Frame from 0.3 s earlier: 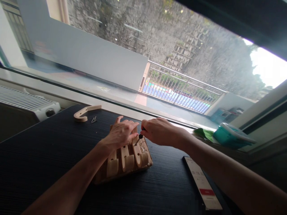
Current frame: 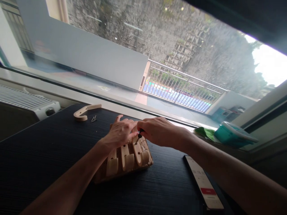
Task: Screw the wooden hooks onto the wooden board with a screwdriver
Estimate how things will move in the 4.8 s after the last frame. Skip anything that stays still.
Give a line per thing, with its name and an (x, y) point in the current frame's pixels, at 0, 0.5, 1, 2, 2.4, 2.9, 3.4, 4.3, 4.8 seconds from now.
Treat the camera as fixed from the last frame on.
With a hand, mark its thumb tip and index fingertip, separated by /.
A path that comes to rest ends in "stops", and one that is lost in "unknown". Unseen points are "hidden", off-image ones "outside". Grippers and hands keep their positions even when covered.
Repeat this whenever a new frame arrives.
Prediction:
black and red screwdriver: (140, 134) (139, 136) (139, 135) (141, 134) (139, 137) (144, 141) (143, 133) (146, 132) (146, 131)
wooden board with hooks: (125, 155) (125, 155) (125, 155) (125, 155) (125, 155) (128, 155) (135, 143) stops
left hand: (137, 131)/(137, 129) (136, 131)/(137, 129) (137, 131)/(137, 131) (137, 132)/(138, 130) (137, 131)/(137, 128) (108, 179)/(107, 156) (124, 124)/(123, 123) (132, 145)/(132, 142) (132, 145)/(132, 141)
right hand: (142, 132)/(141, 133) (140, 131)/(143, 133) (140, 133)/(142, 134) (141, 130)/(144, 131) (140, 132)/(139, 134) (146, 136)/(149, 141) (142, 136)/(143, 134) (147, 133)/(147, 134) (148, 134)/(145, 134)

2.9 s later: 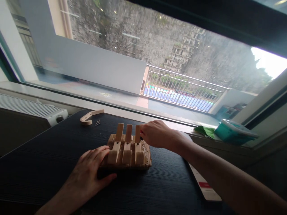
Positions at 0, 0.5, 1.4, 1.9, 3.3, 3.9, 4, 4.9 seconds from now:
black and red screwdriver: (141, 138) (140, 132) (143, 131) (143, 129) (145, 132) (147, 131) (147, 131) (145, 131)
wooden board with hooks: (128, 152) (135, 142) (136, 142) stops
left hand: (112, 172)/(110, 153) (124, 125)/(123, 124) (131, 143)/(132, 140) (131, 143)/(132, 140) (133, 143)/(133, 140) (133, 143)/(133, 141) (134, 143)/(133, 140) (134, 142)/(136, 138)
right hand: (142, 133)/(145, 138) (139, 134)/(140, 132) (144, 131)/(144, 133) (145, 132)/(143, 133) (146, 130)/(146, 133) (148, 132)/(147, 128) (149, 131)/(147, 131) (148, 129)/(146, 131)

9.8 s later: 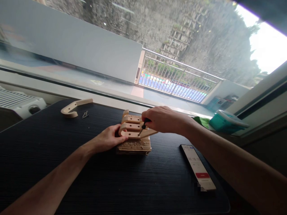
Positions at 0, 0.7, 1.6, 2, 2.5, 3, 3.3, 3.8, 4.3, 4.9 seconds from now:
right hand: (147, 123)/(145, 124) (146, 122)/(146, 120) (145, 125)/(143, 119) (146, 121)/(145, 124) (144, 121)/(145, 119) (141, 118)/(146, 124) (141, 120)/(146, 122) (145, 119)/(145, 122) (144, 122)/(143, 123) (140, 120)/(145, 123)

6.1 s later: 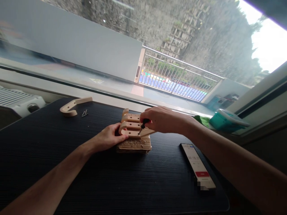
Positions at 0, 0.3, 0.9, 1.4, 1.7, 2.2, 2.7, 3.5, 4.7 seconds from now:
right hand: (147, 123)/(143, 126) (146, 122)/(143, 125) (144, 121)/(145, 122) (143, 118)/(147, 121) (146, 121)/(146, 119) (141, 117)/(144, 121) (145, 119)/(144, 121) stops

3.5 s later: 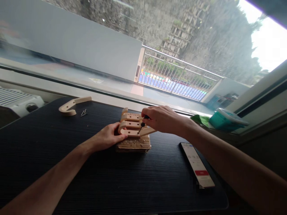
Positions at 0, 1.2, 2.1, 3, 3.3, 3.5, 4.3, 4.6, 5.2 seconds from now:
black and red screwdriver: (143, 124) (143, 124) (145, 141) (152, 142) (152, 140) (152, 142) stops
wooden board with hooks: (133, 134) (133, 134) (139, 145) (142, 148) stops
left hand: (129, 135)/(129, 130) (128, 134)/(128, 130) (130, 148)/(129, 148) (134, 157)/(126, 154) (134, 154)/(129, 154) unknown
right hand: (143, 119)/(145, 121) (144, 118)/(144, 122) (149, 136)/(146, 140) (156, 141)/(158, 144) (156, 138)/(160, 143) (158, 139)/(161, 144) (157, 142)/(158, 143) (158, 138)/(159, 143) (156, 140)/(158, 144)

